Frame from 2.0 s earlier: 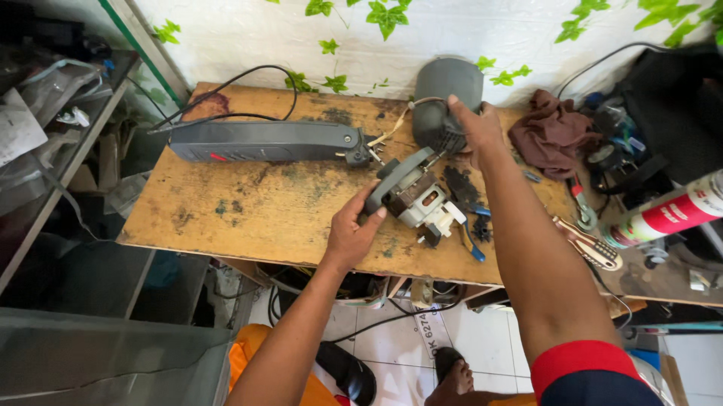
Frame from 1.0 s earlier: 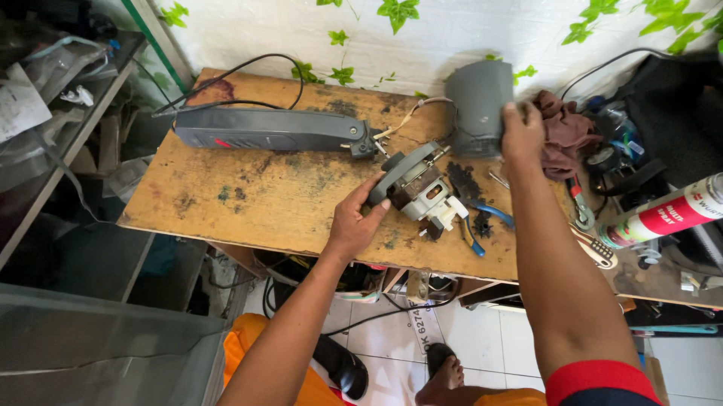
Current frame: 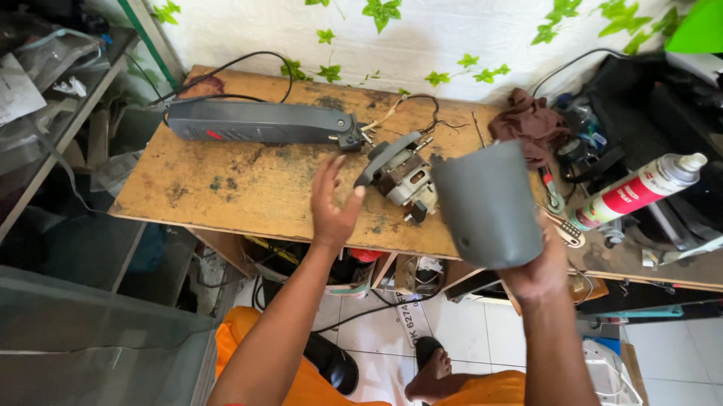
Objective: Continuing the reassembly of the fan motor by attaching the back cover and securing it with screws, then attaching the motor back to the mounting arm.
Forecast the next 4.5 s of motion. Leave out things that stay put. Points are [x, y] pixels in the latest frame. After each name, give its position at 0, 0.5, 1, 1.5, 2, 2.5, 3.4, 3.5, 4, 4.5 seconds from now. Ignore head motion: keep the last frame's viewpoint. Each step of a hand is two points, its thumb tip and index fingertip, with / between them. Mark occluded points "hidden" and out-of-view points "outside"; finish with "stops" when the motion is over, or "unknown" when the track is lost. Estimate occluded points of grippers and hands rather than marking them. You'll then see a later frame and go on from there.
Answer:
grey plastic motor back cover: [487, 205] [455, 280] [479, 281] [481, 266] [464, 241] [432, 217] [436, 211] [434, 211] [430, 212] [425, 215]
fan motor with grey front plate: [402, 174] [402, 174] [402, 174] [407, 175] [400, 177] [390, 169] [397, 173] [396, 172] [396, 170] [383, 186]
left hand: [361, 193]/[344, 161] [408, 292]/[419, 279] [429, 282]/[437, 268] [385, 187]/[370, 157] [383, 179]/[373, 155] [386, 188]/[378, 176] [389, 204]/[390, 170] [397, 215]/[388, 178] [381, 187]/[380, 168] [384, 172]/[397, 162]
right hand: [535, 214]/[506, 202] [530, 284]/[489, 271] [501, 346]/[546, 276] [495, 323]/[552, 270] [464, 300]/[530, 253] [438, 270]/[503, 221] [454, 254]/[497, 213] [449, 258]/[495, 214] [443, 262]/[488, 215] [441, 268]/[484, 214]

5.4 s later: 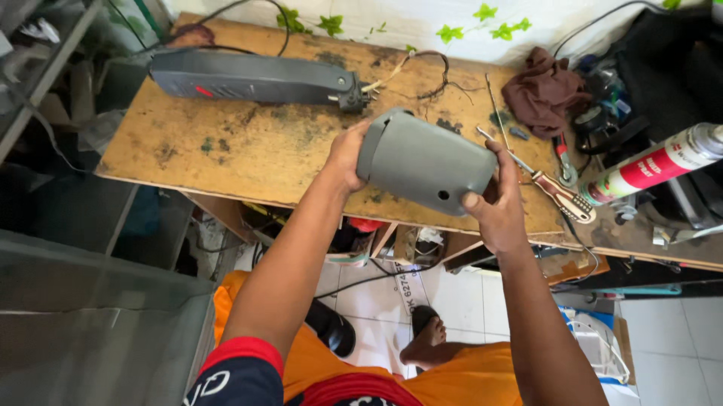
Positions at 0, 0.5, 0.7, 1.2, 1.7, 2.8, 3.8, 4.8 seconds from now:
grey plastic motor back cover: [430, 165] [428, 167] [432, 170] [447, 177] [453, 189] [436, 193] [441, 212] [438, 211]
fan motor with grey front plate: [373, 138] [370, 143] [373, 147] [386, 158] [385, 170] [380, 174] [354, 184] [364, 177]
left hand: [388, 125]/[392, 117] [385, 128]/[389, 120] [387, 130]/[393, 123] [378, 141]/[381, 127] [365, 154]/[360, 129] [370, 155]/[368, 141] [333, 170]/[327, 142] [362, 157]/[373, 146]
right hand: [468, 205]/[495, 150] [461, 212]/[490, 153] [466, 212]/[493, 152] [489, 214]/[507, 157] [500, 209]/[501, 172] [486, 218]/[489, 182] [456, 295]/[508, 209] [473, 290]/[509, 201]

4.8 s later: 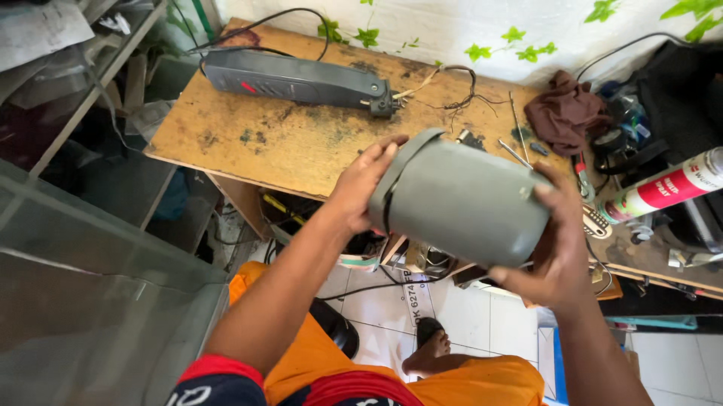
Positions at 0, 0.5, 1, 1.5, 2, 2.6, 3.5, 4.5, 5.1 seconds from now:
grey plastic motor back cover: [468, 203] [484, 161] [462, 149] [453, 146] [456, 149] [457, 152] [459, 150] [462, 148] [468, 145]
fan motor with grey front plate: [395, 173] [431, 132] [407, 122] [395, 123] [393, 128] [410, 111] [416, 109] [422, 114] [424, 118]
left hand: [397, 153]/[407, 145] [433, 94]/[433, 127] [443, 118]/[419, 118] [424, 102]/[407, 111] [414, 96]/[400, 110] [421, 165]/[413, 112] [443, 173]/[417, 108] [417, 187]/[408, 122] [416, 187]/[404, 120]
right hand: [496, 279]/[536, 196] [542, 175]/[532, 159] [478, 196]/[532, 136] [477, 175]/[514, 149] [484, 169]/[518, 149] [485, 169]/[512, 152] [484, 167]/[513, 152] [498, 155]/[513, 142] [503, 155]/[517, 139]

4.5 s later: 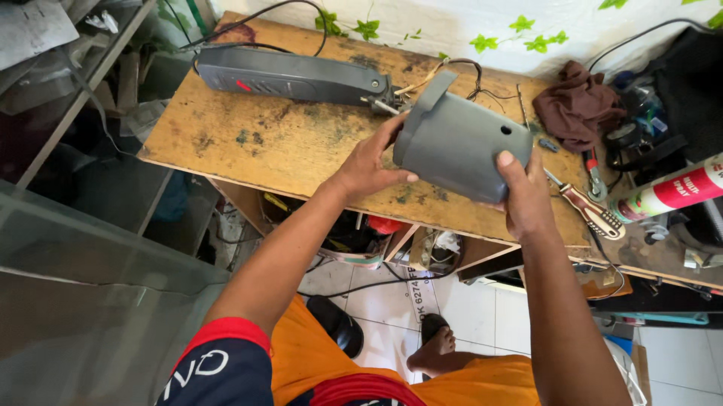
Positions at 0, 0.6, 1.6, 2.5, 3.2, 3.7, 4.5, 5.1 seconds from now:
grey plastic motor back cover: [465, 147] [472, 143] [458, 147] [357, 179] [360, 181] [378, 181] [376, 184] [371, 170]
fan motor with grey front plate: [423, 111] [424, 115] [420, 106] [363, 116] [367, 115] [389, 116] [384, 128] [382, 113]
left hand: [419, 188]/[408, 119] [417, 187]/[404, 117] [425, 187]/[398, 127] [352, 142]/[355, 132] [361, 135]/[362, 116] [371, 145]/[369, 119] [353, 249]/[355, 138] [368, 241]/[369, 147]
right hand: [503, 154]/[519, 138] [509, 153]/[524, 135] [483, 170]/[517, 149] [359, 243]/[388, 189] [374, 265]/[381, 145] [388, 254]/[408, 153] [383, 258]/[385, 162] [354, 234]/[374, 145]

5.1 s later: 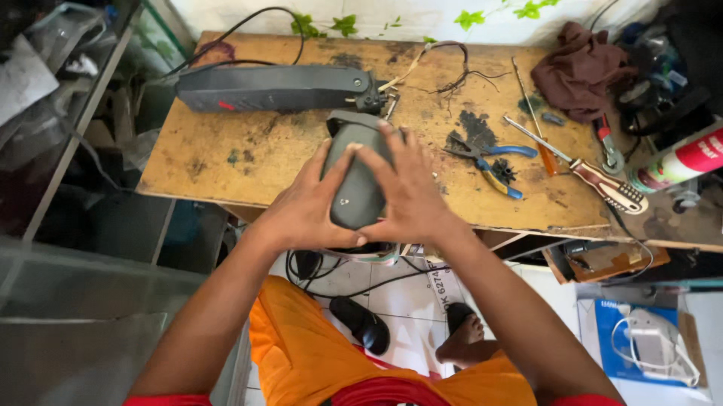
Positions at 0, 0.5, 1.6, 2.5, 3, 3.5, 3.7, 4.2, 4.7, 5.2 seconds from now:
grey plastic motor back cover: [358, 180] [367, 166] [356, 177] [363, 182] [362, 185] [365, 187] [365, 186] [365, 185] [361, 183] [350, 169]
fan motor with grey front plate: [361, 121] [372, 126] [375, 126] [381, 123] [378, 124] [379, 124] [381, 123] [384, 125] [380, 121] [368, 115]
left hand: [365, 254]/[356, 156] [392, 220]/[343, 141] [388, 158]/[351, 104] [401, 143]/[362, 111] [392, 162]/[335, 118] [395, 183]/[338, 114] [400, 187]/[342, 110] [393, 178]/[337, 108] [389, 163]/[343, 105] [365, 140]/[325, 109]
right hand: [349, 249]/[358, 155] [396, 182]/[397, 140] [390, 204]/[416, 132] [371, 193]/[400, 125] [404, 163]/[406, 137] [407, 141]/[403, 138] [412, 137]/[406, 135] [393, 170]/[399, 136] [352, 242]/[407, 141] [366, 214]/[410, 124]

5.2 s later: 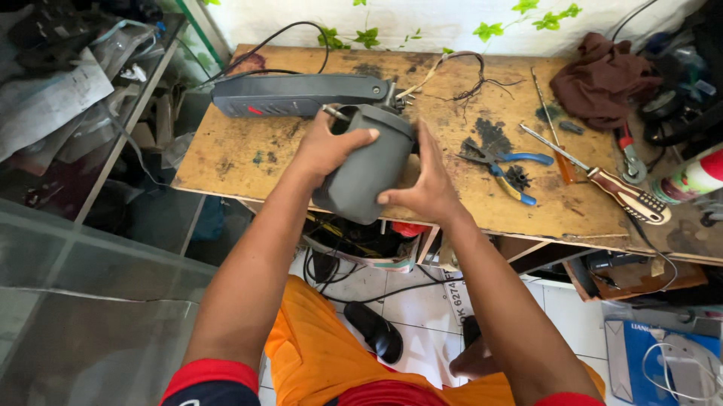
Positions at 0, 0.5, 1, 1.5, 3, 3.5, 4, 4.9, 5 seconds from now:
grey plastic motor back cover: [365, 169] [365, 173] [367, 174] [375, 168] [371, 160] [363, 163] [379, 171] [389, 175] [390, 177]
fan motor with grey front plate: [383, 118] [386, 122] [391, 124] [393, 125] [393, 128] [396, 131] [429, 155] [439, 175] [438, 181]
left hand: [379, 142]/[344, 113] [368, 138]/[365, 141] [360, 136]/[341, 142] [382, 226]/[388, 163] [378, 203]/[363, 151] [331, 174]/[294, 151] [353, 176]/[340, 155] [387, 189]/[381, 144] [389, 190]/[385, 149]
right hand: [378, 212]/[424, 128] [401, 179]/[425, 139] [412, 167]/[425, 133] [419, 152]/[417, 141] [424, 133]/[409, 126] [424, 145]/[430, 115] [436, 131]/[436, 129] [461, 194]/[447, 137] [515, 195]/[444, 145]

